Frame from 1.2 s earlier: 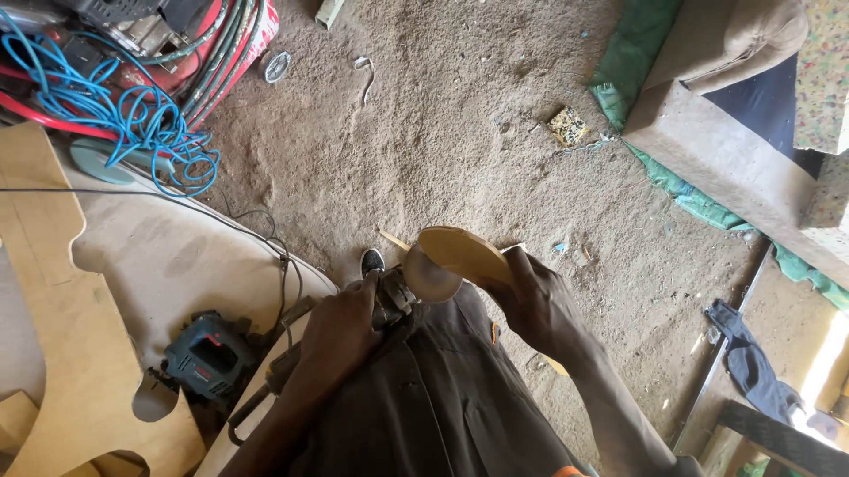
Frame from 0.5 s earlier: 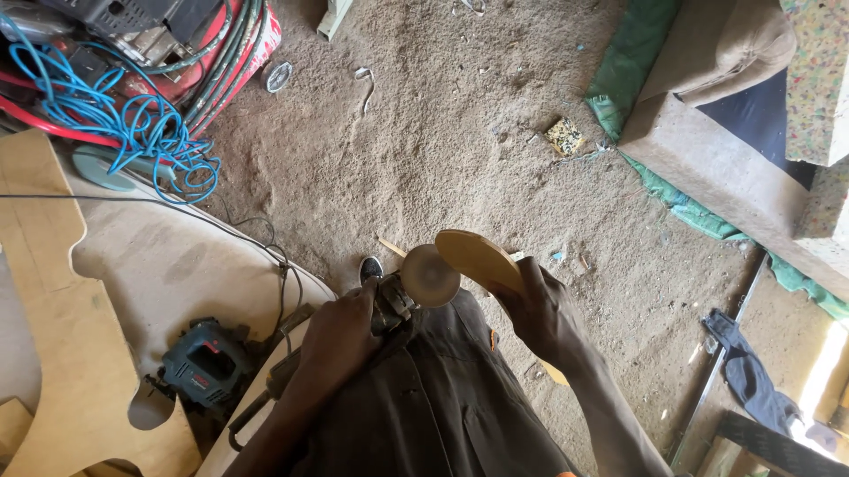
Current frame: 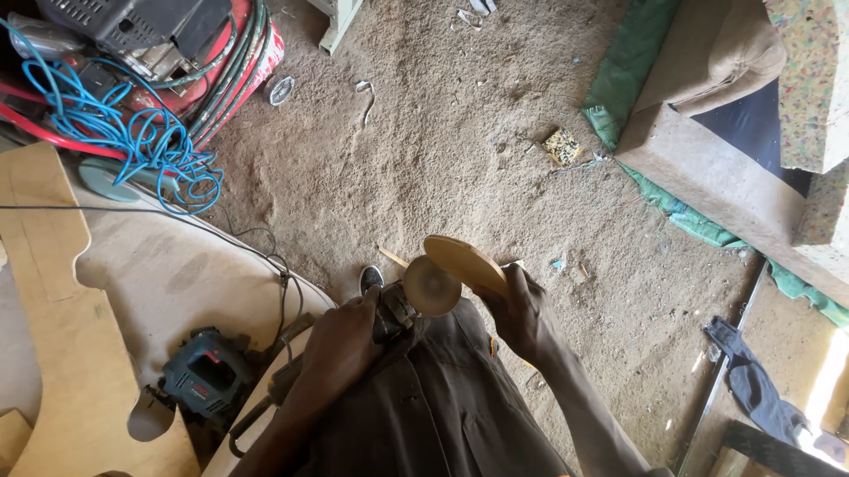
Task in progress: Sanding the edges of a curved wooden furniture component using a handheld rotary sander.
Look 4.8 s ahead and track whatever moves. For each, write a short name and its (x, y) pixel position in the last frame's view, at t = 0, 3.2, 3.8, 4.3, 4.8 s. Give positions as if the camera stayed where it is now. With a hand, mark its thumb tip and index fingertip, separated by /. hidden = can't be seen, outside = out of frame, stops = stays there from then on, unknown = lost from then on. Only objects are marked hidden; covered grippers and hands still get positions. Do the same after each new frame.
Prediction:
curved wooden panel: (483, 278) (567, 282) (557, 277) (578, 276) (568, 272)
handheld rotary disc sander: (405, 302) hidden hidden (397, 286) (396, 289)
right hand: (480, 291)/(499, 288) (511, 268)/(506, 234) (499, 276)/(496, 244) (541, 271)/(509, 238) (527, 267)/(501, 238)

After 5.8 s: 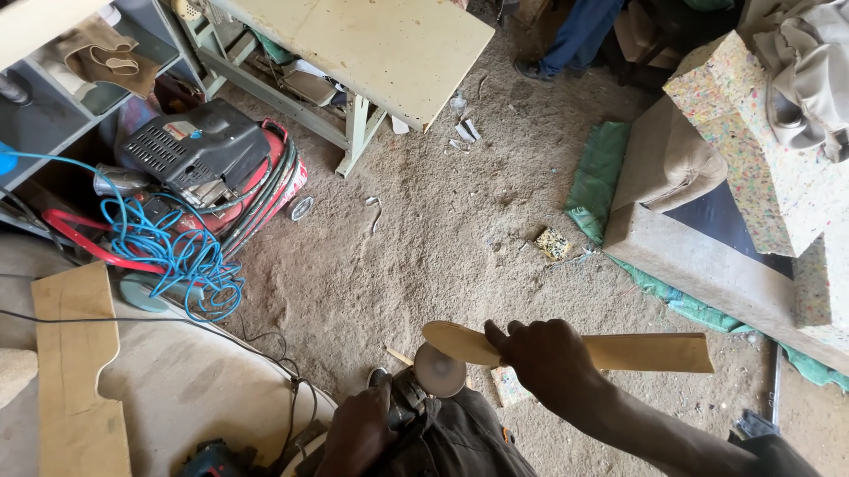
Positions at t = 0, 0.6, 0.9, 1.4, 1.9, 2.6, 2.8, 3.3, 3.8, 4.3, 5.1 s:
curved wooden panel: (557, 351) (558, 349) (549, 338) (608, 276) (555, 341) (479, 313) (455, 325) (437, 332) (441, 341) (445, 350) (459, 359)
left hand: (390, 439)/(387, 381) (379, 412)/(383, 385) (382, 422)/(381, 376) (384, 432)/(379, 372) (380, 430)/(377, 369) (391, 427)/(383, 382) (390, 431)/(385, 390) (385, 435)/(384, 389) (384, 435)/(383, 384) (383, 433)/(383, 385) (391, 427)/(382, 392)
right hand: (521, 354)/(495, 327) (518, 356)/(520, 311) (542, 335)/(541, 303) (609, 295)/(604, 287) (578, 337)/(563, 327) (489, 340)/(504, 341) (471, 348)/(481, 342) (459, 347)/(464, 342) (461, 357)/(468, 353) (467, 367)/(474, 364) (488, 374)/(491, 375)

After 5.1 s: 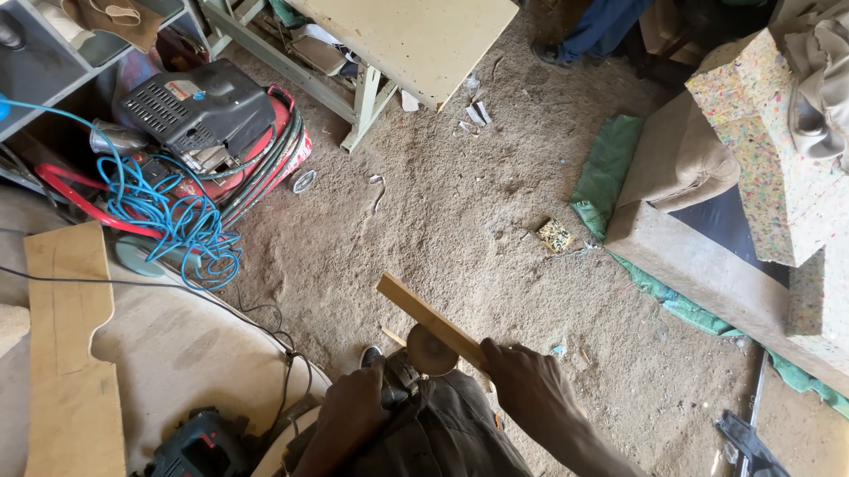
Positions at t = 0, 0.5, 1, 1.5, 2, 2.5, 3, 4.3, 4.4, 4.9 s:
curved wooden panel: (463, 347) (474, 349) (485, 366) (494, 370) (513, 382) (517, 391) (534, 397) (579, 369) (575, 368) (576, 357)
left hand: (390, 409)/(382, 373) (410, 405)/(379, 365) (403, 402)/(379, 366) (407, 404)/(380, 351) (406, 401)/(386, 371) (408, 401)/(382, 370) (407, 403)/(381, 370) (402, 404)/(371, 357) stops
right hand: (492, 364)/(495, 365) (506, 369)/(504, 361) (515, 386)/(518, 385) (521, 392)/(528, 395) (545, 397)/(535, 397) (543, 407)/(539, 409) (552, 408)/(555, 411) (584, 363)/(531, 360) (580, 371)/(537, 362) (574, 362)/(543, 317)

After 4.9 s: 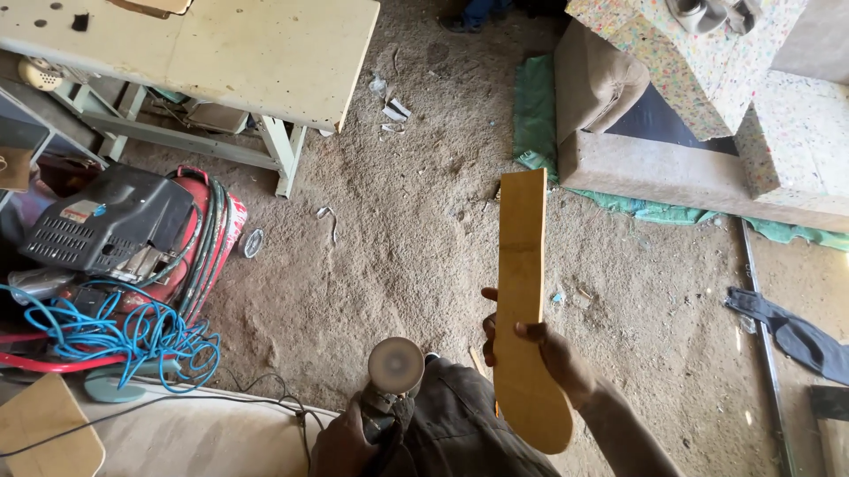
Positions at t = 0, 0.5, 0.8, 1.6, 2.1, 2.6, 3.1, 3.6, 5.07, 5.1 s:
curved wooden panel: (523, 322) (490, 319) (446, 332) (395, 340) (404, 341) (414, 345) (426, 351) (439, 355) (468, 361) (468, 361)
right hand: (517, 329)/(485, 295) (501, 331)/(491, 311) (457, 343)/(470, 341) (409, 349)/(423, 349) (418, 352)/(435, 351) (432, 353)/(446, 355) (443, 359)/(456, 360) (459, 361)/(469, 364) (486, 374)/(497, 376) (487, 374)/(498, 377)

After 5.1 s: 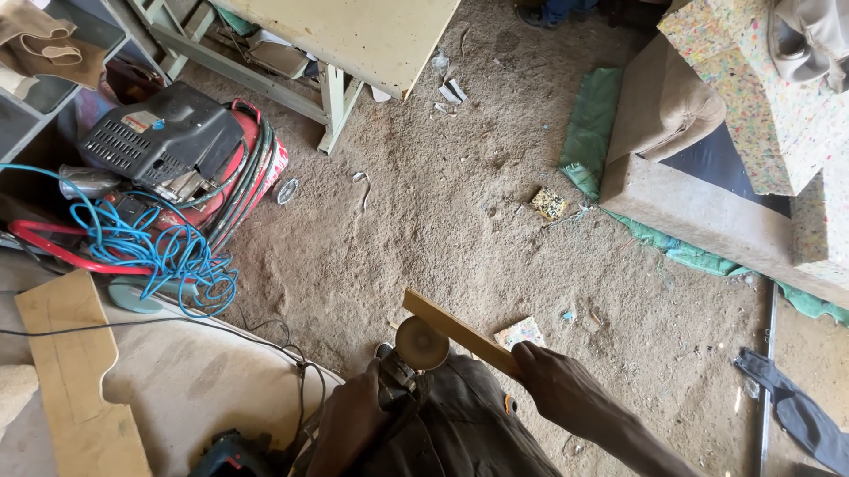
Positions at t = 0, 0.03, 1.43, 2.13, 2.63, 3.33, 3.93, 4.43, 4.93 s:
curved wooden panel: (496, 356) (496, 356) (559, 381) (603, 273) (614, 309) (569, 276) (510, 264) (495, 261) (488, 257)
right hand: (512, 373)/(523, 378) (513, 374)/(523, 378) (577, 396)/(578, 390) (591, 334)/(582, 278) (635, 290)/(620, 293) (517, 306)/(536, 342) (475, 298)/(501, 327) (463, 298)/(487, 322) (456, 295)/(477, 314)

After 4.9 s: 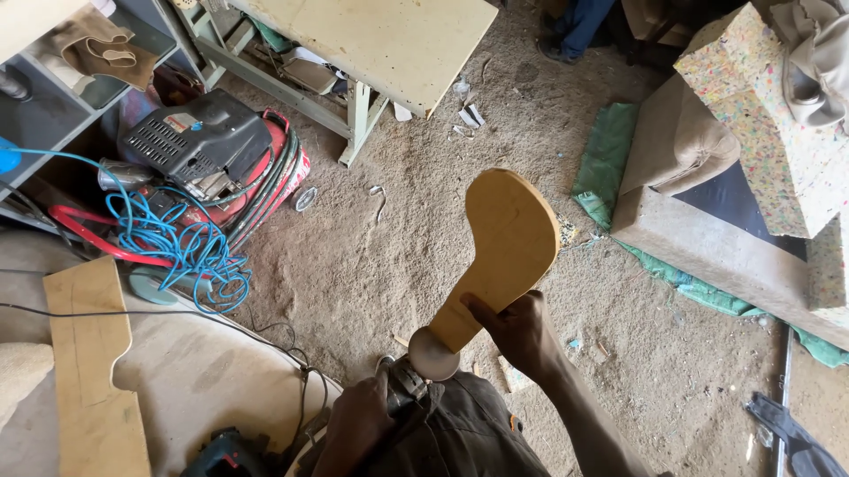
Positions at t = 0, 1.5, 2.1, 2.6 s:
right hand: (466, 303)/(485, 324) (471, 301)/(505, 330) (467, 302)/(489, 325) (472, 305)/(502, 331)

